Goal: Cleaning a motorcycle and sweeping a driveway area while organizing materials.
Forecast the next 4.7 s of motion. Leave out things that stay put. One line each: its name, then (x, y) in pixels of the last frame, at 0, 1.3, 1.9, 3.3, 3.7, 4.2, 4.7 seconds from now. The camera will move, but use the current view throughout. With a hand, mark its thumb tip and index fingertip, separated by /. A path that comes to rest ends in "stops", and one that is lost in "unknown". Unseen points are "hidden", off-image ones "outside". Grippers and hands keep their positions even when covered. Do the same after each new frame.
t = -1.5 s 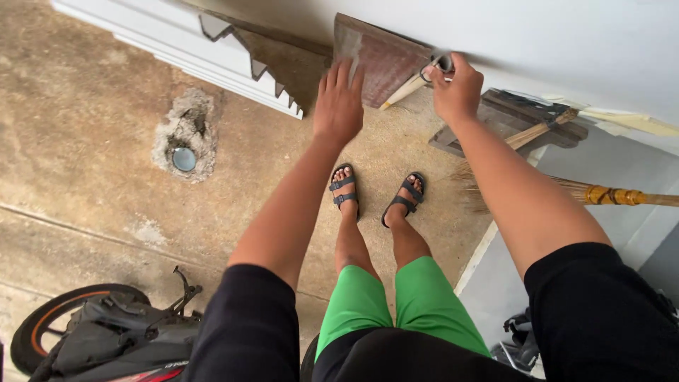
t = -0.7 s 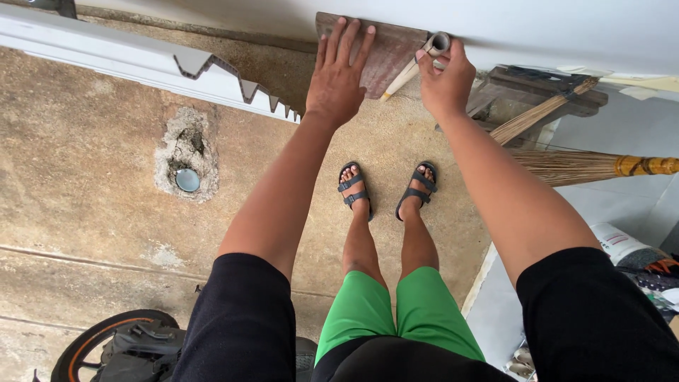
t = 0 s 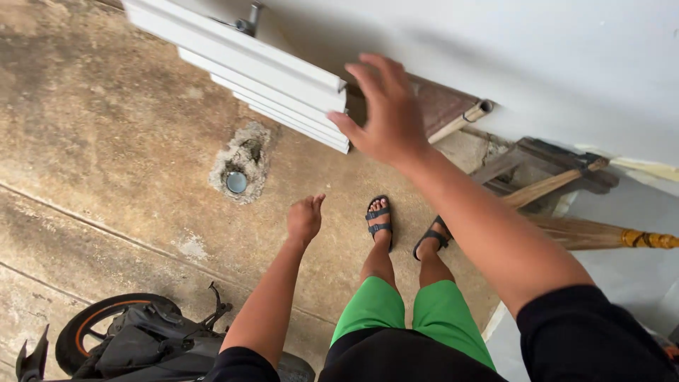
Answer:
white corrugated roofing sheet: (260, 76) (410, 176) (439, 136) (452, 103) stops
long bamboo-handled broom: (631, 239) (631, 239) (631, 239) (631, 239) (631, 239) (631, 239) (655, 240)
left hand: (324, 195)/(316, 212) (332, 144)/(331, 143) (358, 80)/(363, 72) (361, 77)/(365, 37) (417, 204)/(424, 181) (516, 274)/(511, 270) (469, 256)/(448, 256)
right hand: (337, 111)/(350, 69) (533, 246)/(548, 237) (570, 177)/(592, 170) (549, 247)/(557, 244) (528, 291)/(526, 286) (581, 292)/(579, 290) (676, 241)/outside

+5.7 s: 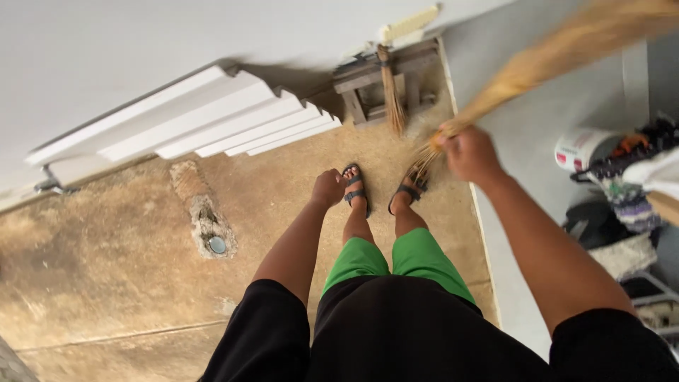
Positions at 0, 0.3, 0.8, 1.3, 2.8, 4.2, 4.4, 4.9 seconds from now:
long bamboo-handled broom: (467, 117) (333, 103) (301, 104) (298, 121) stops
short stick hand broom: (390, 90) (390, 90) (390, 90) (390, 90) (292, 148) (291, 124) stops
weathered wooden frame: (384, 82) (384, 82) (384, 82) (384, 82) (384, 82) (397, 116) (407, 125) (421, 128)
left hand: (345, 180)/(340, 183) (330, 183)/(328, 185) (308, 224)/(306, 227) (307, 188)/(305, 193) (288, 143)/(278, 136) (385, 124)/(386, 95) (390, 126)/(396, 113) (387, 135)/(383, 119)
right hand: (439, 137)/(442, 132) (335, 144)/(340, 137) (298, 127)/(304, 116) (375, 88)/(388, 75) (372, 166)/(374, 159) (409, 111)/(402, 97) (418, 127)/(415, 111) (455, 131)/(457, 93)

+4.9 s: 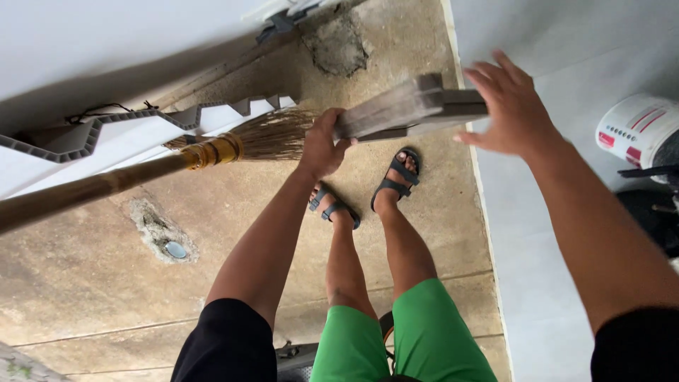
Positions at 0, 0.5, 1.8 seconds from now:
weathered wooden frame: (408, 109) (403, 73) (353, 49)
left hand: (353, 139)/(345, 114) (333, 130)/(311, 118) (324, 139)/(310, 123)
right hand: (463, 137)/(469, 71) (385, 103)/(364, 85) (343, 71)/(314, 45)

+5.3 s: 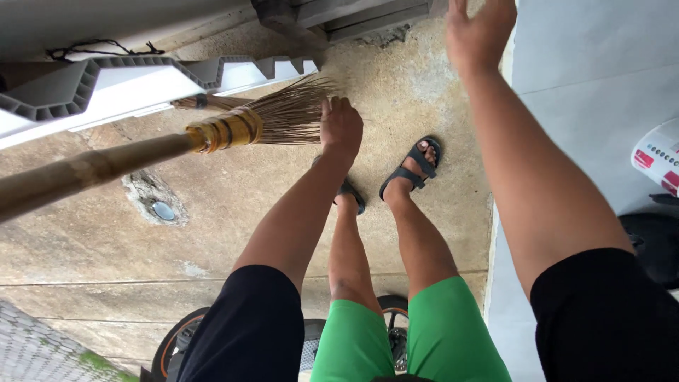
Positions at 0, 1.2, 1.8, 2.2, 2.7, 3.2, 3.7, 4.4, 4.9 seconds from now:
left hand: (351, 118)/(348, 116) outside outside outside outside outside outside outside outside

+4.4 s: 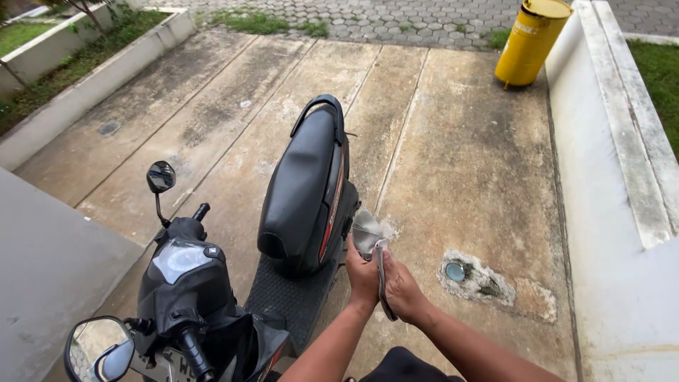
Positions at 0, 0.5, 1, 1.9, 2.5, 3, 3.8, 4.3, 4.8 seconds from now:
grey cleaning cloth: (373, 244) (391, 275) (371, 304) (358, 317) (361, 303) (350, 301) (348, 302) (319, 305) (297, 280)
left hand: (379, 246)/(369, 238) (372, 271)/(360, 248) (365, 298)/(367, 289) (322, 272)/(338, 294) (353, 297)/(360, 305) (333, 269)/(339, 282) (319, 299)/(311, 293) (288, 307)/(282, 308) (258, 300)/(250, 306)
right hand: (382, 253)/(364, 272) (399, 252)/(373, 253) (361, 271)/(362, 267) (356, 287)/(351, 301) (362, 273)/(361, 279) (344, 275)/(341, 288) (354, 281)/(347, 281) (332, 292)/(322, 281) (300, 253)/(296, 252)

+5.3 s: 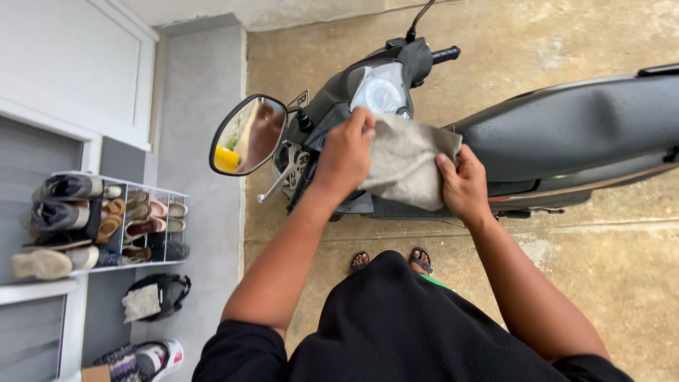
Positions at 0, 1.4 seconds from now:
grey cleaning cloth: (408, 162) (365, 110)
left hand: (369, 133)/(373, 127) (349, 219)/(354, 218)
right hand: (443, 153)/(441, 148) (411, 184)/(414, 194)

